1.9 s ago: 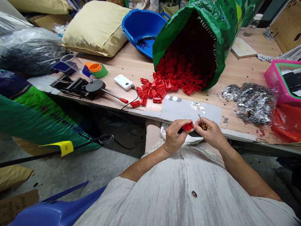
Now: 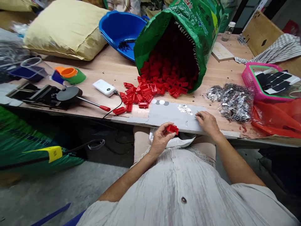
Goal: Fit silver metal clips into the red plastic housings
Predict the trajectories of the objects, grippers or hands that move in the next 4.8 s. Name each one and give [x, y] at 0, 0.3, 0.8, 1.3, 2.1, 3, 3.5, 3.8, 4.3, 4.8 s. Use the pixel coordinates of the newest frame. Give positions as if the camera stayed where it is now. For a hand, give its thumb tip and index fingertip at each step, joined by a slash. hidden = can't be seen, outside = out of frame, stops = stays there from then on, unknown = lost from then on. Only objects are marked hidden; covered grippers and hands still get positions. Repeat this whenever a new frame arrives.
red plastic housing: [173, 129] [171, 129] [169, 129] [174, 130] [168, 126] [170, 125] [174, 127] [173, 126] [174, 127] [169, 121]
small yellow-handled screwdriver: [200, 116] [195, 112] [190, 117] [182, 128] [199, 115] [193, 115] [185, 125] [187, 124] [186, 125] [183, 124]
left hand: [176, 134]/[173, 125] [174, 133]/[172, 124] [169, 127]/[166, 125] [171, 127]/[170, 130] [169, 128]/[166, 122] [174, 130]/[170, 118] [178, 132]/[176, 121] [173, 127]/[172, 119] [178, 132]/[176, 122] [173, 125]/[173, 118]
right hand: [197, 117]/[196, 117] [192, 114]/[192, 115] [187, 120]/[184, 116] [177, 131]/[175, 126] [197, 117]/[195, 116] [186, 118]/[189, 118] [176, 130]/[182, 128] [181, 126]/[182, 127] [178, 129]/[181, 127] [181, 126]/[178, 122]

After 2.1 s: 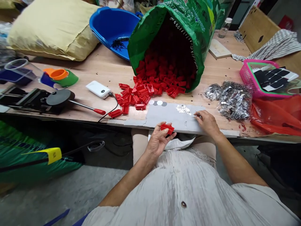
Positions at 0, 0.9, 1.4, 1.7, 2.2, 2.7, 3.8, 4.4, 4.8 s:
red plastic housing: [167, 129] [169, 128] [173, 129] [172, 129] [174, 129] [168, 122] [169, 122] [171, 129] [172, 131]
small yellow-handled screwdriver: [198, 116] [193, 116] [185, 127] [187, 126] [185, 127] [183, 125] [175, 127] [179, 132] [194, 128]
left hand: [168, 130]/[165, 124] [174, 132]/[169, 120] [178, 135]/[175, 123] [172, 130]/[171, 120] [178, 135]/[175, 124] [172, 127]/[172, 119] [173, 127]/[174, 120] [169, 125]/[167, 129] [169, 125]/[171, 128]
right hand: [196, 117]/[194, 116] [186, 118]/[188, 119] [176, 132]/[182, 130] [180, 129]/[181, 128] [178, 131]/[181, 129] [180, 127]/[177, 123] [177, 127]/[174, 127] [178, 134]/[172, 124] [178, 133]/[172, 127]

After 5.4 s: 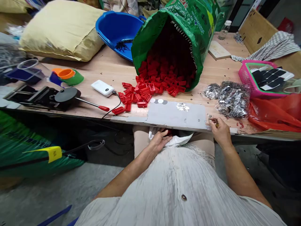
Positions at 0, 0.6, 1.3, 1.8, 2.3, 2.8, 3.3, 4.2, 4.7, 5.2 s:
red plastic housing: [142, 105] [142, 105] [143, 109] [164, 121] [171, 126] [188, 126] [186, 122] [185, 126] [186, 129] [184, 127]
small yellow-handled screwdriver: [213, 121] [214, 118] [217, 119] [215, 118] [216, 117] [201, 115] [200, 115] [200, 114] [200, 115] [201, 121]
left hand: [169, 131]/[166, 130] [157, 118]/[157, 117] [147, 112]/[144, 107] [164, 121]/[163, 113] [170, 125]/[170, 120] [194, 119]/[192, 121] [192, 120]/[191, 123] [191, 120]/[190, 123] [190, 121]/[191, 124] [183, 120]/[185, 122]
right hand: [210, 121]/[210, 120] [211, 119]/[212, 119] [212, 120]/[215, 118] [214, 118]/[210, 115] [212, 117]/[210, 116] [194, 116]/[192, 115] [194, 117]/[192, 117] [194, 117]/[191, 115] [193, 120]/[192, 121] [194, 121]/[192, 122]

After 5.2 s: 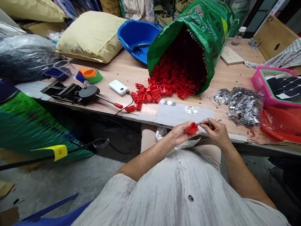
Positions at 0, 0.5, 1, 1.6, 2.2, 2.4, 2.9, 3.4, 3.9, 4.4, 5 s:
red plastic housing: [191, 129] [191, 131] [190, 131] [191, 132] [191, 126] [191, 128] [189, 131] [189, 133] [176, 121] [173, 119] [176, 118]
small yellow-handled screwdriver: [210, 124] [204, 130] [208, 126] [204, 127] [204, 124] [204, 125] [200, 127] [199, 128] [195, 110] [188, 106] [187, 117]
left hand: [191, 122]/[193, 124] [192, 121]/[191, 127] [192, 122]/[191, 126] [192, 122]/[196, 124] [194, 131]/[195, 124] [195, 132]/[195, 125] [194, 135]/[194, 130] [192, 137]/[192, 131] [178, 125]/[177, 116] [175, 122]/[173, 112] [178, 122]/[177, 112]
right hand: [202, 124]/[200, 125] [198, 129]/[194, 129] [201, 127]/[197, 126] [196, 130]/[201, 130] [198, 126]/[201, 126] [196, 128]/[200, 127] [193, 129]/[198, 130] [193, 133]/[195, 130] [192, 111]/[190, 111] [187, 108]/[186, 108] [179, 120]/[182, 119]

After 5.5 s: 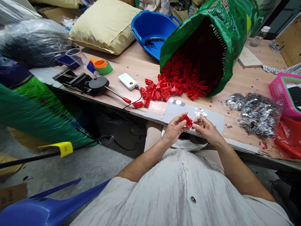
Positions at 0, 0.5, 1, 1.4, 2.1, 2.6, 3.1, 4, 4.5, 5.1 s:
red plastic housing: [187, 122] [189, 121] [186, 121] [184, 120] [185, 120] [185, 120] [183, 124] [183, 138] hidden hidden
small yellow-handled screwdriver: [202, 123] [203, 122] [196, 122] [194, 126] [193, 125] [190, 126] [196, 129] [209, 127] [217, 127] [217, 126]
left hand: [187, 121]/[187, 114] [189, 122]/[189, 114] [190, 126]/[189, 119] [188, 126]/[190, 119] [187, 125]/[190, 119] [187, 124]/[189, 120] [186, 121]/[184, 123] [185, 132]/[181, 135] [186, 135]/[182, 136] [149, 107]/[145, 99]
right hand: [193, 124]/[195, 123] [195, 123]/[197, 124] [195, 124]/[191, 121] [193, 127]/[190, 125] [193, 126]/[189, 125] [191, 125]/[188, 125] [193, 130]/[189, 121] [208, 127]/[205, 123] [213, 127]/[213, 127] [211, 126]/[213, 125]

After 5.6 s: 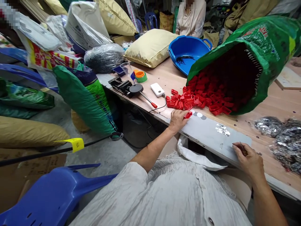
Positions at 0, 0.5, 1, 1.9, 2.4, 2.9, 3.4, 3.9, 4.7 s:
red plastic housing: [188, 115] [206, 133] [211, 141] [213, 145] [216, 147] [217, 147] [215, 151] [212, 153] [203, 138]
small yellow-handled screwdriver: [242, 149] [239, 146] [228, 145] [232, 149] [233, 149] [234, 149] [229, 150] [226, 153] [223, 124]
left hand: [189, 120]/[189, 112] [204, 133]/[206, 130] [215, 147]/[212, 139] [216, 151]/[216, 143] [218, 151]/[218, 145] [219, 152]/[218, 145] [217, 155]/[218, 149] [216, 160]/[215, 151] [203, 138]/[204, 131]
right hand: [235, 147]/[234, 145] [227, 144]/[227, 144] [219, 143]/[218, 143] [222, 148]/[218, 145] [222, 147]/[223, 148] [222, 149]/[224, 148] [218, 149]/[223, 151] [218, 156]/[217, 150] [220, 124]/[219, 124]

